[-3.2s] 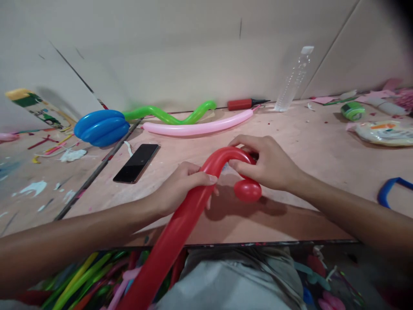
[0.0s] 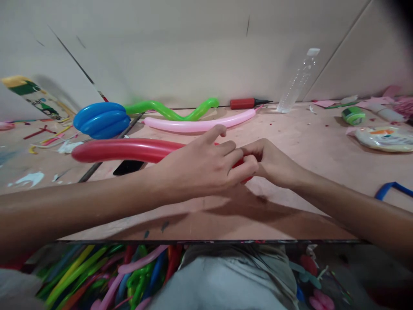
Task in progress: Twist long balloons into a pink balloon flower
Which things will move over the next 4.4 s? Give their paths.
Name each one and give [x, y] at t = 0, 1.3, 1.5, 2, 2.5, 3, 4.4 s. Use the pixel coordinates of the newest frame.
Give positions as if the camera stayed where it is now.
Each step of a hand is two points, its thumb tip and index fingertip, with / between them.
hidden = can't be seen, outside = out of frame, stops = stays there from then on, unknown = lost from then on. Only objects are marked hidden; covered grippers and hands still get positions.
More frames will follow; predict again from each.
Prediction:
long red balloon: [158, 152] [176, 202] [173, 203] [165, 212] [209, 170] [206, 173] [173, 210]
left hand: [240, 162]/[244, 169] [225, 196]/[232, 171] [225, 194]/[230, 170] [227, 188]/[230, 168] [203, 178]/[196, 179] [216, 182]/[203, 185] [217, 203]/[227, 189]
right hand: [240, 172]/[235, 175] [232, 185]/[217, 174] [233, 183]/[218, 175] [223, 186]/[219, 174] [233, 180]/[223, 166] [231, 181]/[238, 178] [225, 200]/[208, 174]

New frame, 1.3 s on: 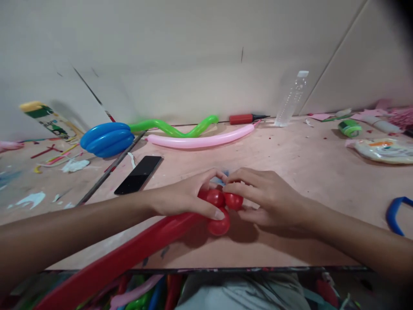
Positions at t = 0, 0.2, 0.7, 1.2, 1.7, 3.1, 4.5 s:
long red balloon: [177, 226] [175, 227] [167, 237] [211, 188] [208, 191] [174, 234] [163, 227]
left hand: [229, 219]/[234, 190] [228, 216]/[232, 189] [230, 209]/[232, 186] [205, 197]/[198, 197] [218, 202]/[205, 205] [220, 226]/[230, 209] [227, 209]/[231, 199]
right hand: [235, 205]/[220, 194] [236, 203]/[220, 195] [225, 207]/[222, 193] [235, 199]/[225, 184] [234, 200]/[241, 196] [229, 221]/[210, 194] [246, 205]/[213, 182]

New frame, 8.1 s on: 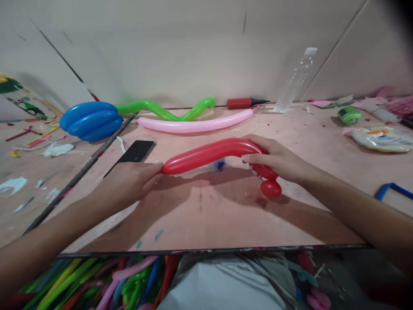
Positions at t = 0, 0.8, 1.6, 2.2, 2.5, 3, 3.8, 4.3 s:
long red balloon: [190, 160] [185, 193] [183, 208] [179, 219] [178, 229] [180, 222] [163, 232] [163, 236]
left hand: [163, 177]/[156, 182] [196, 211]/[198, 175] [215, 158]/[212, 161] [230, 193]/[234, 167] [237, 202]/[238, 187] [225, 201]/[225, 188] [214, 191]/[214, 180] [227, 207]/[233, 172]
right hand: [242, 157]/[235, 150] [227, 188]/[213, 172] [229, 195]/[220, 149] [223, 201]/[208, 157] [226, 200]/[203, 178] [223, 189]/[207, 169] [222, 192]/[195, 163] [219, 199]/[190, 165]

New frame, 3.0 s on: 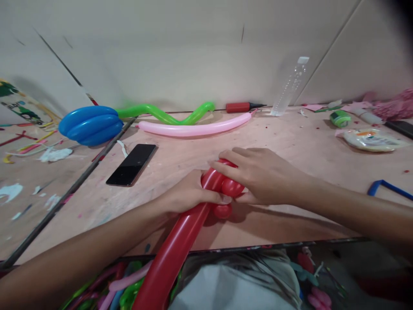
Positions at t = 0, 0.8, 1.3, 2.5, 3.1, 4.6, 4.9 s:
long red balloon: [188, 224] [173, 233] [174, 238] [187, 220] [191, 226] [171, 223] [160, 181]
left hand: [232, 201]/[230, 189] [220, 192]/[219, 181] [235, 207]/[239, 173] [233, 197]/[233, 183] [236, 201]/[235, 188] [225, 201]/[219, 199] [230, 181]/[224, 179]
right hand: [229, 190]/[213, 171] [228, 193]/[202, 165] [225, 199]/[197, 167] [224, 176]/[215, 167] [230, 183]/[211, 175] [225, 196]/[236, 195] [240, 192]/[237, 199]

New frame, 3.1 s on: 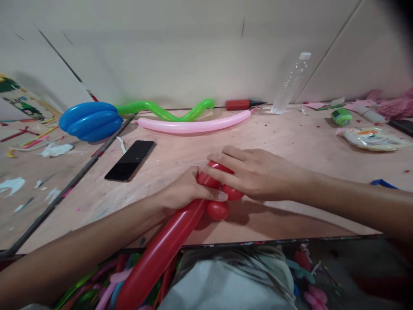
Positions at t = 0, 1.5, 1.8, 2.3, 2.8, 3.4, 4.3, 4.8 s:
long red balloon: [185, 220] [166, 217] [155, 177] [208, 172] [172, 209] [170, 208] [209, 167] [174, 209]
left hand: [230, 197]/[230, 184] [220, 197]/[214, 195] [225, 178]/[220, 175] [219, 179]/[214, 183] [224, 196]/[226, 197] [223, 201]/[221, 197] [226, 177]/[222, 166] [210, 141]/[210, 141]
right hand: [224, 179]/[206, 171] [220, 193]/[232, 191] [235, 189]/[232, 195] [233, 175]/[220, 158] [236, 193]/[208, 173] [233, 198]/[219, 183] [225, 178]/[218, 159] [187, 192]/[172, 189]

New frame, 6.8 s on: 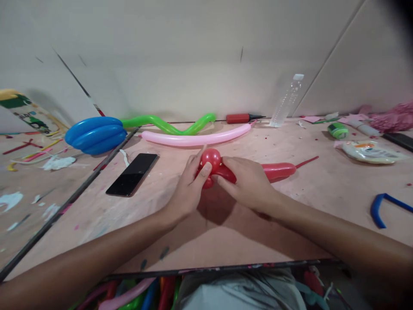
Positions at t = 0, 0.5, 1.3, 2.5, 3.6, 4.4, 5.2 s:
long red balloon: [224, 173] [218, 175] [231, 174] [236, 171] [222, 178] [220, 179] [216, 183]
left hand: [211, 163]/[213, 151] [212, 163]/[211, 158] [216, 176]/[216, 160] [222, 180]/[217, 170] [216, 168]/[218, 167] [213, 168]/[216, 164] [208, 163]/[213, 171]
right hand: [217, 176]/[218, 172] [218, 181]/[212, 171] [226, 184]/[221, 150] [221, 169]/[223, 147] [217, 187]/[217, 176] [216, 189]/[218, 176] [216, 190]/[214, 182]

